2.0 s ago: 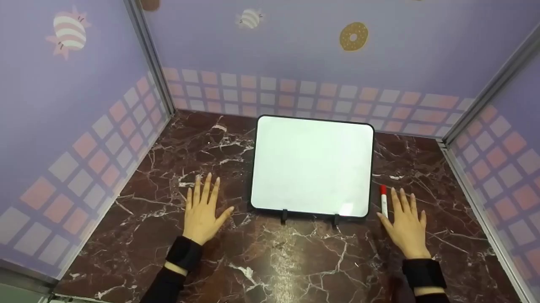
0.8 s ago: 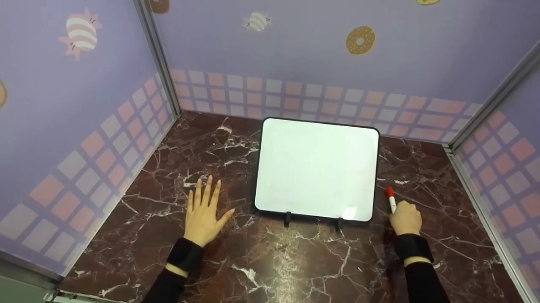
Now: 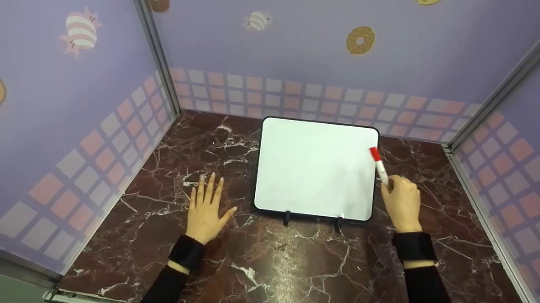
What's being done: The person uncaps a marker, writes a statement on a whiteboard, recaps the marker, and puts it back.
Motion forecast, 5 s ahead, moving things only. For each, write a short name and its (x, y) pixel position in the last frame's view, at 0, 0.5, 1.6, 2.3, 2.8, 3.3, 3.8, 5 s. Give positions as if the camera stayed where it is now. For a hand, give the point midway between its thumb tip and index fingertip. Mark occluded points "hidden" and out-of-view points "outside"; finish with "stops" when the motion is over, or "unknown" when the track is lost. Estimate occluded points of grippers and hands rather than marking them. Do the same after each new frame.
white marker with red end: (382, 172) (331, 187) (295, 207) (314, 193) (317, 194) (318, 195) (309, 194) (311, 187)
red marker cap: (375, 154) (312, 180) (276, 209) (234, 180) (225, 193) stops
left hand: (226, 190) (236, 189) (277, 207) (235, 179) (225, 192) (224, 192) (276, 184) (295, 187)
right hand: (383, 178) (338, 189) (302, 203) (322, 193) (326, 195) (327, 195) (320, 192) (303, 183)

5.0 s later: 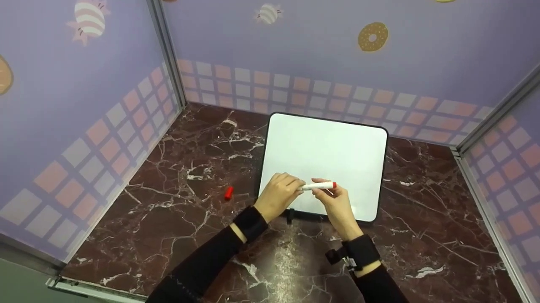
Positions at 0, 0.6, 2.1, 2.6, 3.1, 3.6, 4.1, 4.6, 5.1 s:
white marker with red end: (316, 186) (313, 175) (295, 175) (300, 166) (303, 158) (304, 175) (311, 170) (307, 174) (319, 166)
left hand: (301, 185) (261, 154) (259, 166) stops
right hand: (309, 181) (309, 168) (288, 169) (293, 161) (296, 153) (298, 169) (306, 164) (302, 169) (312, 161)

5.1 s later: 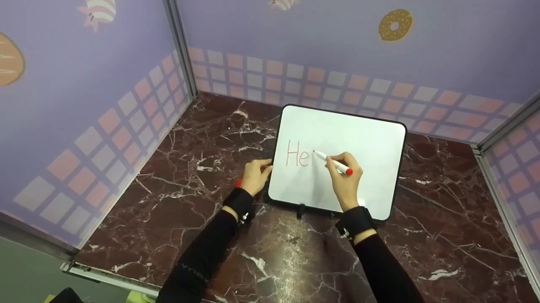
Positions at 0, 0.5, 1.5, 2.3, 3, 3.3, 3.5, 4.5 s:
white marker with red end: (332, 162) (333, 159) (342, 156) (352, 171) (348, 173) (356, 168) (363, 171) (368, 178)
right hand: (326, 156) (327, 153) (336, 150) (347, 165) (343, 167) (351, 162) (358, 165) (363, 171)

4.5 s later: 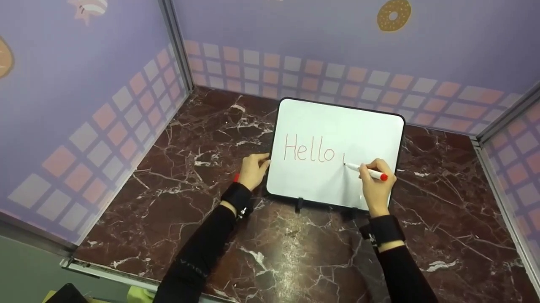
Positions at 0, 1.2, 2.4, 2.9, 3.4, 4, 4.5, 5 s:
white marker with red end: (366, 171) (375, 167) (383, 168) (384, 173) (392, 166) (393, 161) (397, 175) (401, 171)
right hand: (361, 164) (371, 161) (380, 162) (380, 166) (387, 160) (388, 154) (394, 168) (396, 164)

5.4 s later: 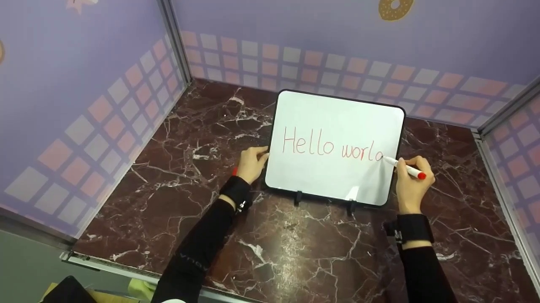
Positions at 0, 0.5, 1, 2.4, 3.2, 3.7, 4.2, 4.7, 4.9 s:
white marker with red end: (404, 167) (405, 161) (412, 167) (412, 169) (407, 171) (402, 165) (365, 174) (347, 180) (344, 181)
red marker cap: (235, 171) (235, 171) (235, 171) (235, 171) (236, 171) (261, 154) (308, 166) (313, 175) (311, 176)
left hand: (266, 147) (266, 147) (266, 147) (266, 147) (235, 165) (259, 152) (304, 166) (311, 174) (310, 175)
right hand: (399, 159) (400, 152) (408, 159) (407, 162) (400, 163) (396, 156) (359, 167) (338, 174) (335, 175)

